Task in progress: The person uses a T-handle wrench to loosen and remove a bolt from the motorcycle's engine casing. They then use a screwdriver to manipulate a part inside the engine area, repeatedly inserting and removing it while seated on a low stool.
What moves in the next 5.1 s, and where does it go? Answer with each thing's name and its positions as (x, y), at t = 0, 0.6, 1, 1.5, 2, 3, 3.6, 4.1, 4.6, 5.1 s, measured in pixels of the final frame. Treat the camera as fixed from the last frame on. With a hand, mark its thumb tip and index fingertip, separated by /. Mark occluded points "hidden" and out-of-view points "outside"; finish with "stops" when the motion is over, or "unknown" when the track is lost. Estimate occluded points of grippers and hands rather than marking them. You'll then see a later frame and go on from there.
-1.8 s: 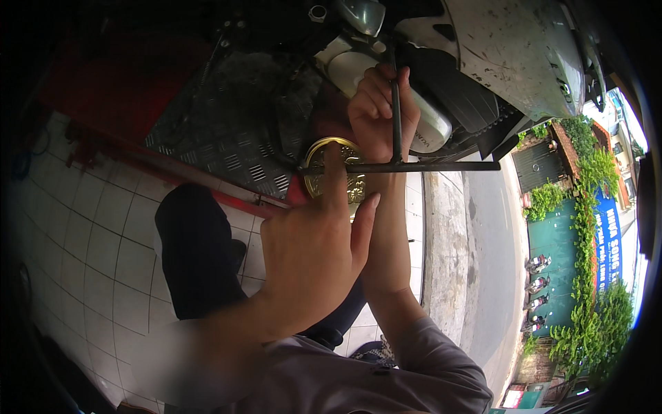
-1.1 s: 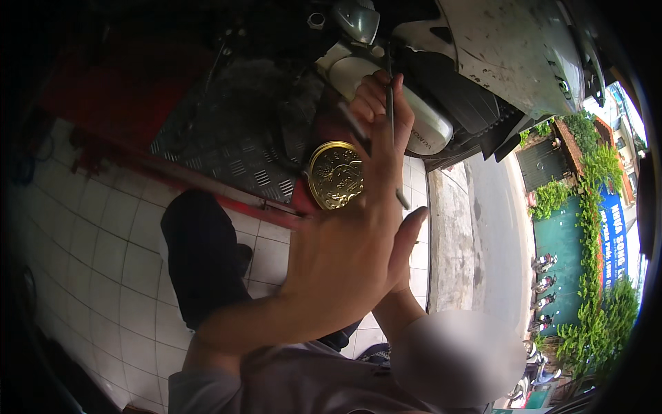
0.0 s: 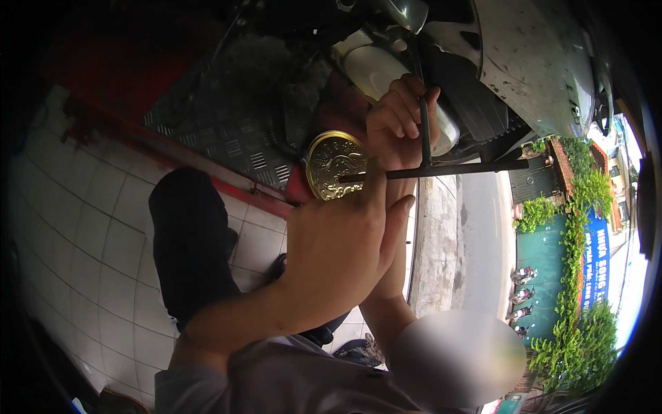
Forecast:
T-handle socket wrench: (423, 114) (421, 122) (417, 162) (352, 241) (369, 280) (377, 266) (380, 262) (380, 232) (372, 206) (379, 234)
small dark bolt: hidden hidden hidden hidden (334, 200) (325, 207) hidden hidden hidden (346, 216)
left hand: (412, 211)/(390, 152) (327, 77)/(343, 91) (391, 56)/(393, 57) (334, 153)/(338, 158) (334, 196)/(334, 195) (330, 210)/(331, 204) (376, 242)/(377, 245) (389, 212)/(386, 217) (372, 182)/(376, 184) (347, 220)/(351, 209)
right hand: (442, 91)/(427, 94) (434, 101)/(423, 113) (426, 161)/(416, 179) (364, 258)/(355, 278) (369, 292)/(361, 308) (377, 279)/(366, 294) (378, 278)/(369, 292) (381, 274)/(363, 277) (369, 278)/(363, 253) (374, 277)/(368, 288)

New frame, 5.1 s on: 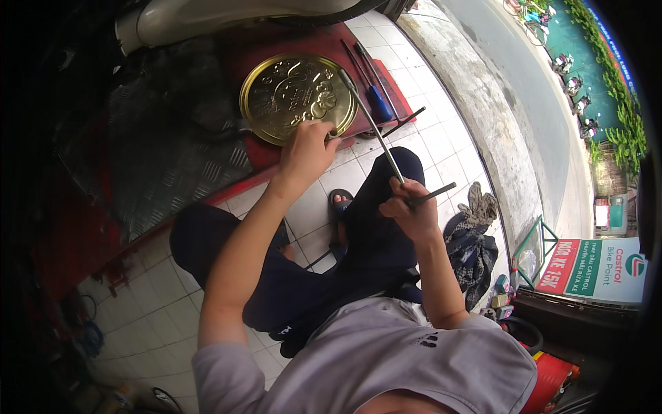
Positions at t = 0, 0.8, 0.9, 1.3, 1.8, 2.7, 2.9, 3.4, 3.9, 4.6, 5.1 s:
T-handle socket wrench: (376, 132) (368, 97) (368, 94) (287, 131) (179, 169) (141, 166) (135, 165) (140, 183) stops
blue-handled screwdriver: (368, 84) (368, 84) (368, 84) (368, 84) (368, 84) (368, 84) (368, 84) (368, 84) (362, 77) (381, 67) (326, 9)
small dark bolt: (332, 136) (319, 140) stops
left hand: (337, 140)/(332, 125) (291, 139)/(284, 135) (292, 139)/(286, 133) (254, 96)/(252, 116) (154, 149)/(157, 173) (154, 194)/(154, 186) (149, 194)/(144, 189) (190, 130)/(181, 131) (280, 88)/(271, 87) (302, 63)/(303, 51) outside
right hand: (408, 181)/(409, 196) (385, 124)/(388, 136) (387, 118)/(389, 129) (337, 180)/(337, 184) (209, 193)/(215, 187) (357, 148)/(353, 140) (409, 146)/(406, 142) (386, 110)/(382, 100) (373, 102)/(379, 90) (425, 129)/(424, 89) (378, 68)/(368, 17)

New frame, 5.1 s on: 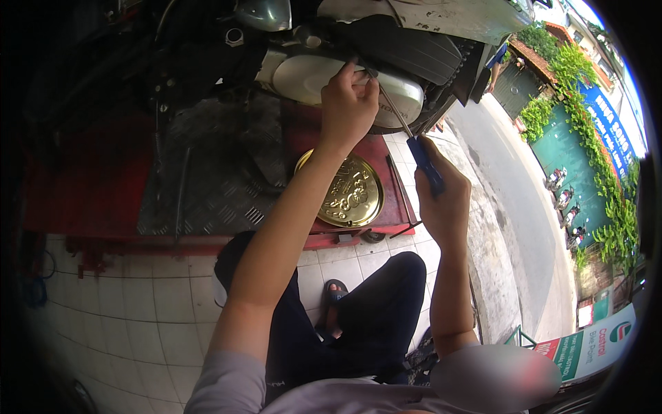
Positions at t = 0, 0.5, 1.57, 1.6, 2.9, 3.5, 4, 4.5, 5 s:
blue-handled screwdriver: (407, 129) (401, 125) (403, 111) (403, 112) (401, 112) (404, 111) (414, 110) stops
left hand: (376, 83)/(361, 61) (374, 86)/(361, 66) (402, 123)/(419, 113) (401, 123)/(417, 112) (407, 113)/(416, 123) (414, 122)/(424, 118) (416, 114)/(430, 108) (420, 124)/(434, 109) (416, 121)/(430, 116)
right hand: (424, 174)/(427, 141) (418, 170)/(421, 140) (448, 135)/(430, 115) (446, 134)/(424, 115) (420, 157)/(421, 139) (430, 172)/(426, 161) (438, 174)/(465, 148) (434, 170)/(470, 144) (434, 173)/(461, 154)

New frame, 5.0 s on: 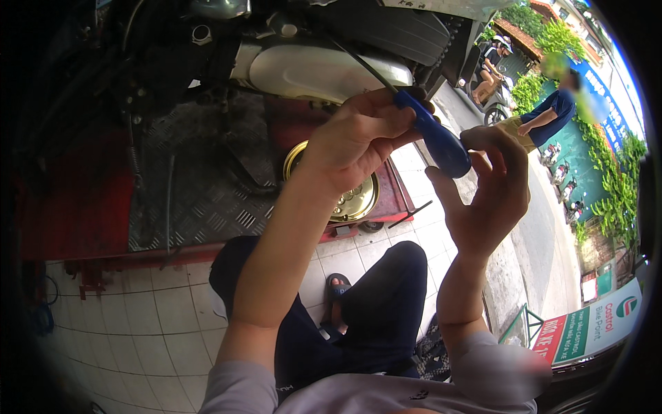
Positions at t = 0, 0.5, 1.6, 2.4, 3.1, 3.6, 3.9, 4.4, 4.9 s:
left hand: (406, 104)/(421, 98) (398, 109)/(415, 100) (399, 106)/(418, 99) (402, 103)/(423, 90) (403, 98)/(419, 95) (396, 92)/(413, 88) (411, 105)/(423, 97) (407, 104)/(424, 97) (396, 103)/(403, 86)
right hand: (430, 161)/(460, 138) (426, 168)/(443, 147) (433, 172)/(449, 140) (424, 165)/(469, 132) (438, 159)/(450, 147) (419, 177)/(479, 125) (433, 167)/(444, 139) (438, 167)/(458, 138) (444, 150)/(472, 131)

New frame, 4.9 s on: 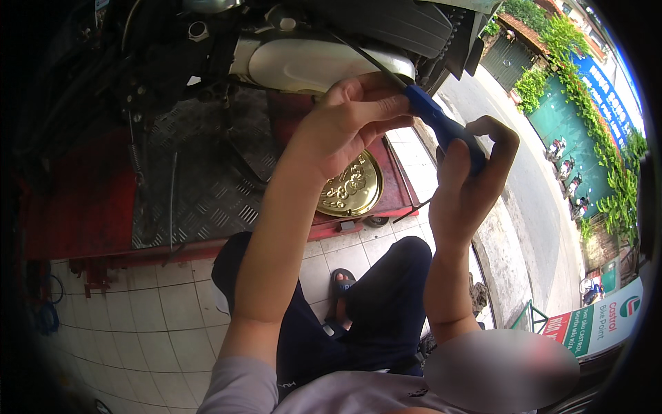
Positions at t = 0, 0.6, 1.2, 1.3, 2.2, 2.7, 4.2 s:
blue-handled screwdriver: (409, 90) (412, 93) (403, 99) (401, 97) (405, 86) (403, 101) (462, 152)
left hand: (395, 93)/(402, 75) (334, 48)/(311, 29) (332, 39)/(327, 30) (330, 38)/(324, 28) (324, 37)/(328, 42) (319, 32)/(325, 40) (341, 63)/(339, 59)
right hand: (445, 141)/(474, 121) (446, 122)/(466, 106) (423, 135)/(446, 115) (421, 139)/(443, 118) (434, 121)/(457, 105) (424, 141)/(438, 128) (490, 171)/(500, 172)

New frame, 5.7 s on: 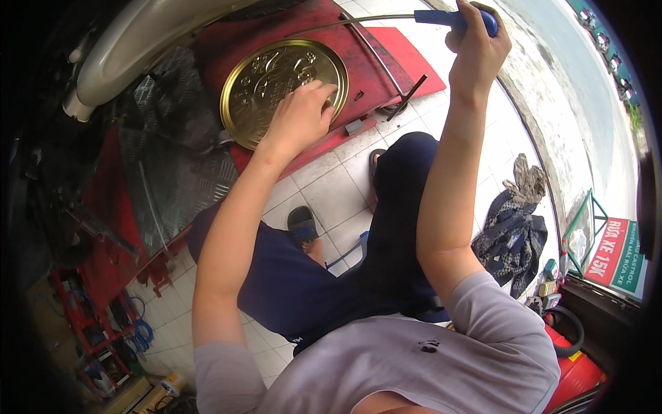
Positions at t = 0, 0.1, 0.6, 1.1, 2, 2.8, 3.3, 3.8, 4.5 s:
blue-handled screwdriver: (403, 17) (403, 15) (399, 19) (409, 13) outside outside outside outside outside
left hand: (332, 108)/(335, 90) (342, 104)/(344, 88) (358, 88)/(358, 83) (316, 127)/(317, 117) (306, 134)/(317, 127) (316, 135)/(318, 130) (337, 122)/(338, 118) (323, 125)/(326, 120) (311, 128)/(316, 122)
right hand: outside/(464, 8) outside/(464, 7) outside/(457, 9) (474, 6)/(469, 10) (344, 18)/(376, 1) (337, 32)/(366, 21) (348, 36)/(361, 21) (385, 20)/(396, 8) (374, 32)/(377, 13)

